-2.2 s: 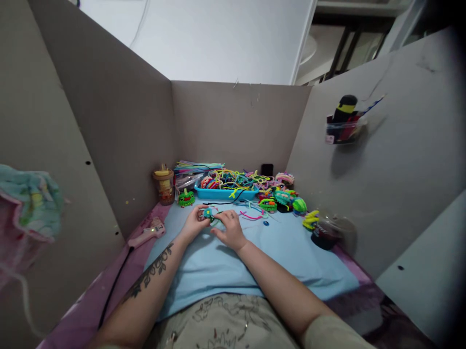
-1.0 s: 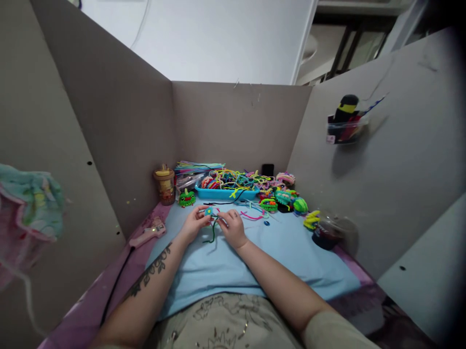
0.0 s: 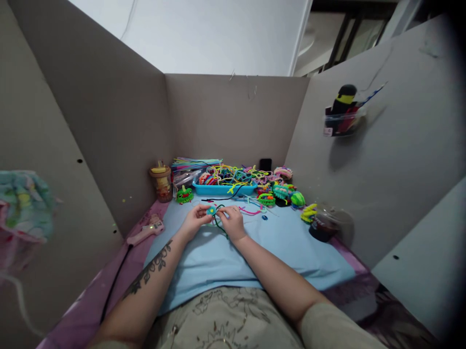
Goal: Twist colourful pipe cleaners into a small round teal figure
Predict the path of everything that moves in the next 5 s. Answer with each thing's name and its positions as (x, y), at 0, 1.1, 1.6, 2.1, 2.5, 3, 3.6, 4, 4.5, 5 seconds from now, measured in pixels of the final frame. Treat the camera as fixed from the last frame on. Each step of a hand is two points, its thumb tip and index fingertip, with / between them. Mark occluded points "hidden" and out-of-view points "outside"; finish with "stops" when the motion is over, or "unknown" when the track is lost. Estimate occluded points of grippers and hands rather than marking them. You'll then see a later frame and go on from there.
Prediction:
small round teal pipe cleaner figure: (211, 211) (198, 205) (185, 202) (207, 206) (211, 211) (212, 212) (211, 208) (212, 211) (215, 211) (212, 215)
dark green pipe cleaner: (218, 223) (210, 214) (209, 213) (214, 230) (218, 216) (219, 201) (224, 198) (220, 199) (220, 198) (216, 200)
left hand: (214, 217)/(210, 209) (204, 208)/(198, 203) (192, 204)/(184, 202) (206, 212)/(204, 205) (212, 214)/(208, 210) (212, 214)/(212, 209) (213, 213)/(209, 207) (214, 216)/(210, 210) (210, 210)/(205, 207) (209, 211)/(202, 208)
right hand: (218, 211)/(217, 213) (215, 218)/(215, 213) (218, 223)/(217, 223) (214, 216)/(212, 209) (215, 215)/(214, 216) (216, 213)/(219, 218) (216, 211)/(218, 214) (219, 210)/(219, 212) (220, 209)/(221, 212) (217, 213)/(218, 215)

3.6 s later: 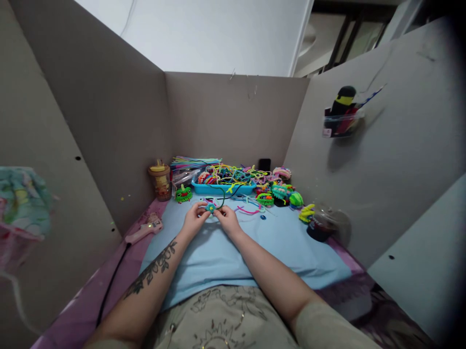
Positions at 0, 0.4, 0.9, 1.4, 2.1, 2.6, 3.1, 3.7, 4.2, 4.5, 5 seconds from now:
dark green pipe cleaner: (223, 198) (219, 199) (219, 197) (215, 200) (217, 199) (213, 203) (223, 195) (217, 199) (224, 198) (223, 208) (216, 214)
left hand: (212, 212)/(208, 206) (213, 215)/(209, 209) (209, 209)/(204, 206) (208, 210)/(201, 208) (208, 211)/(208, 212) (208, 212)/(204, 218) (203, 207)/(202, 209) (212, 214)/(209, 209) (212, 218)/(211, 212) (211, 215)/(209, 210) (203, 210)/(201, 205)
right hand: (215, 210)/(216, 213) (217, 209)/(218, 211) (219, 208)/(219, 212) (215, 212)/(217, 214) (216, 211)/(217, 213) (214, 214)/(215, 215) (220, 207)/(222, 211) (216, 211)/(217, 212) (223, 205)/(225, 206) (227, 205)/(223, 202) (226, 207)/(220, 203)

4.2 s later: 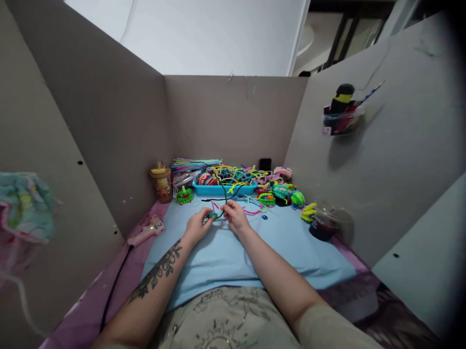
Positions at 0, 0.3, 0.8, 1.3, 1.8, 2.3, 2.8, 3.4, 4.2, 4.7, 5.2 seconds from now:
small round teal pipe cleaner figure: (213, 216) (211, 215) (203, 210) (202, 210) (210, 215) (211, 216) (210, 214) (204, 205) (186, 202) (212, 211) (213, 213)
dark green pipe cleaner: (225, 199) (224, 209) (217, 214) (215, 219) (223, 212) (221, 216) (218, 217) (212, 209) (203, 214) (223, 233) (225, 231)
left hand: (214, 219)/(213, 213) (212, 216)/(210, 211) (204, 211)/(203, 206) (204, 212)/(204, 206) (209, 217)/(210, 211) (211, 218)/(212, 212) (211, 215)/(209, 210) (208, 210)/(202, 207) (192, 202)/(189, 204) (212, 215)/(210, 211) (213, 217)/(211, 214)
right hand: (224, 206)/(226, 206) (228, 206)/(224, 203) (227, 208)/(221, 204) (225, 210)/(218, 208) (228, 207)/(229, 204) (224, 208)/(225, 208) (220, 213)/(219, 212) (217, 214)/(217, 211) (212, 227)/(214, 230) (218, 213)/(219, 212) (218, 212)/(218, 212)

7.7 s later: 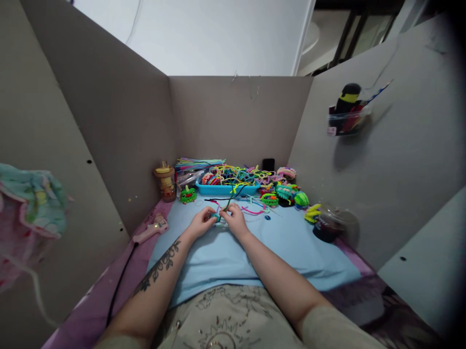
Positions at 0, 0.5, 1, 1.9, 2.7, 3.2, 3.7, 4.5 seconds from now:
small round teal pipe cleaner figure: (217, 217) (218, 216) (217, 212) (210, 210) (209, 210) (214, 214) stops
dark green pipe cleaner: (229, 202) (231, 199) (232, 200) (228, 210) (222, 211) (225, 216) (225, 213) (227, 211)
left hand: (218, 218)/(216, 215) (214, 213)/(213, 206) (219, 218)/(215, 205) (213, 215)/(209, 203) (210, 214)/(209, 204) (213, 219)/(214, 208) (215, 216)/(211, 204) (217, 215)/(212, 204)
right hand: (222, 211)/(221, 213) (223, 210)/(223, 210) (223, 209)/(224, 210) (234, 209)/(231, 202) (231, 209)/(227, 206) (224, 211)/(226, 206) (220, 219)/(220, 205) (223, 216)/(223, 204)

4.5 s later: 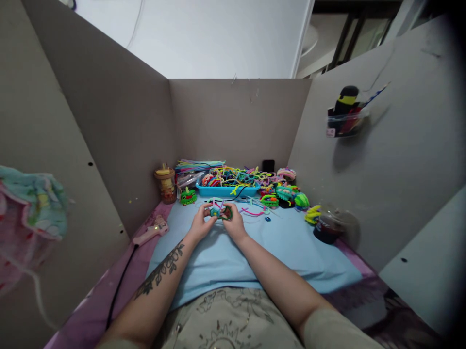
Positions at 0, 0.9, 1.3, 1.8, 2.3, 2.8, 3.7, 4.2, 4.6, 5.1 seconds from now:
small round teal pipe cleaner figure: (215, 212) (213, 212) (208, 208) (210, 209) (207, 208) (214, 211) (214, 213) (213, 213) (207, 208) (198, 205)
dark green pipe cleaner: (227, 212) (224, 208) (219, 205) (221, 208) (216, 211) (217, 224) (219, 224) (220, 224) (214, 219) (210, 206)
left hand: (217, 217)/(213, 206) (216, 217)/(212, 206) (212, 212)/(206, 203) (214, 213)/(208, 204) (211, 211)/(205, 205) (217, 215)/(211, 208) (218, 219)/(213, 210) (217, 216)/(212, 209) (210, 212)/(205, 206) (203, 207)/(197, 203)
right hand: (224, 218)/(223, 206) (227, 214)/(229, 204) (226, 217)/(225, 210) (220, 216)/(224, 210) (218, 217)/(216, 218) (221, 215)/(222, 213) (221, 215)/(219, 215) (223, 214)/(219, 214) (220, 219)/(215, 220) (224, 215)/(223, 205)

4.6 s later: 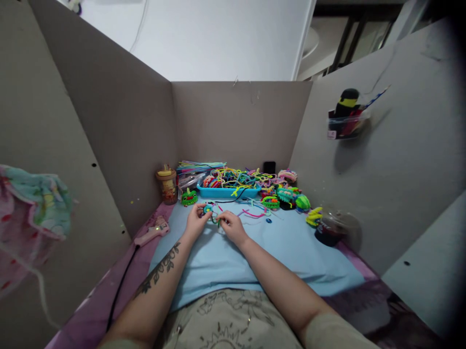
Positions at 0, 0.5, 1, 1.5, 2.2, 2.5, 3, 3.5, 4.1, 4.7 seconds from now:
small round teal pipe cleaner figure: (208, 209) (199, 206) (214, 213) (217, 219) (222, 211) (217, 213) (217, 213) (216, 216) stops
dark green pipe cleaner: (215, 220) (211, 207) (224, 202) (223, 204) (227, 198) (221, 201) (223, 200) (221, 205) stops
left hand: (211, 213)/(205, 207) (204, 208)/(198, 204) (216, 217)/(212, 211) (218, 222)/(216, 215) (219, 220)/(216, 209) (218, 217)/(215, 208) stops
right hand: (221, 221)/(216, 222) (224, 216)/(224, 206) (219, 218)/(220, 218) (222, 215)/(224, 217) (227, 209)/(227, 214) (222, 213)/(223, 217) (222, 213)/(223, 217) (223, 215)/(224, 212) (223, 219)/(218, 218) (226, 221)/(219, 216)

